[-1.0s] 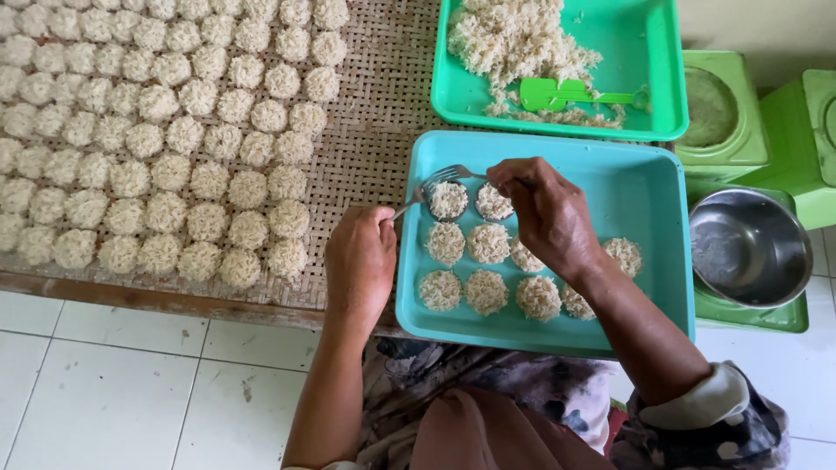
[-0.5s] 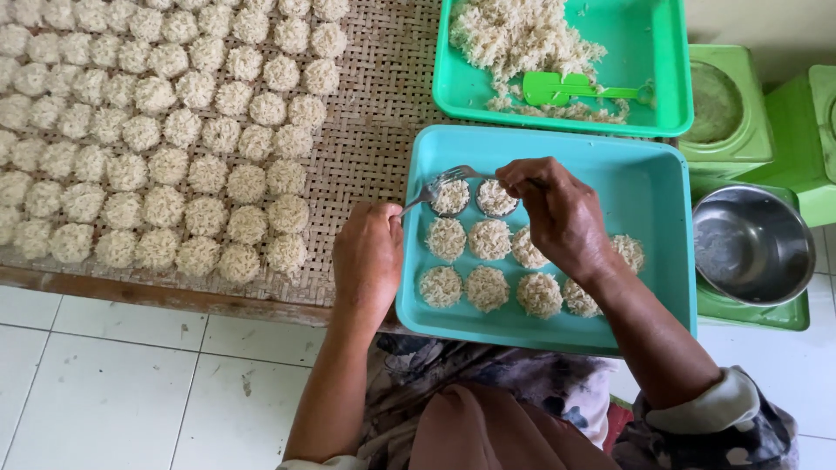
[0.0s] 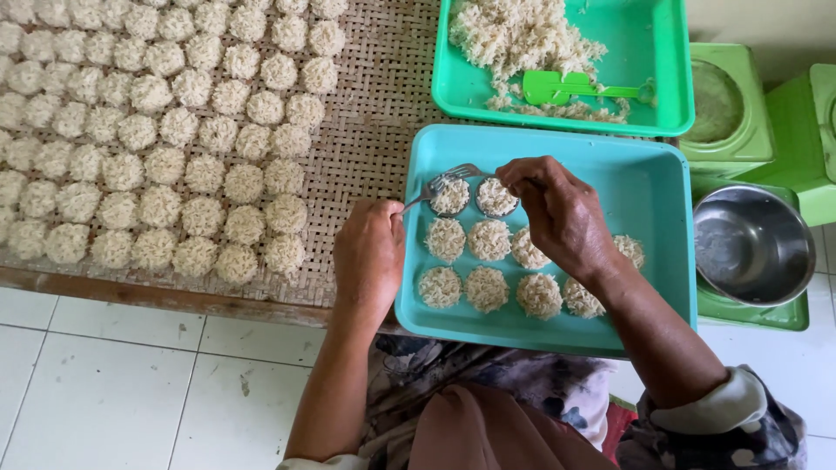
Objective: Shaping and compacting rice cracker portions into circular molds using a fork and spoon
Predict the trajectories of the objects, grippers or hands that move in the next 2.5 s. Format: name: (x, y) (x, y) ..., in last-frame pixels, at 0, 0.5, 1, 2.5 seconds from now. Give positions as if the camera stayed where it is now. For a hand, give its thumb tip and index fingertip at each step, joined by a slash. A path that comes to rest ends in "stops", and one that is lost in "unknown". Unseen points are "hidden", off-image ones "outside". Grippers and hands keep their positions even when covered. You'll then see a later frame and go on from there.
metal fork: (475, 171) (482, 170) (488, 176) (463, 191)
small metal spoon: (422, 196) (421, 200) (406, 196) (402, 210)
left hand: (395, 221)/(399, 211) (398, 221)/(402, 214) (378, 223)/(383, 213) (376, 233)/(378, 225)
right hand: (522, 179)/(508, 177) (531, 179)/(517, 178) (533, 192)/(518, 192) (522, 204)/(513, 198)

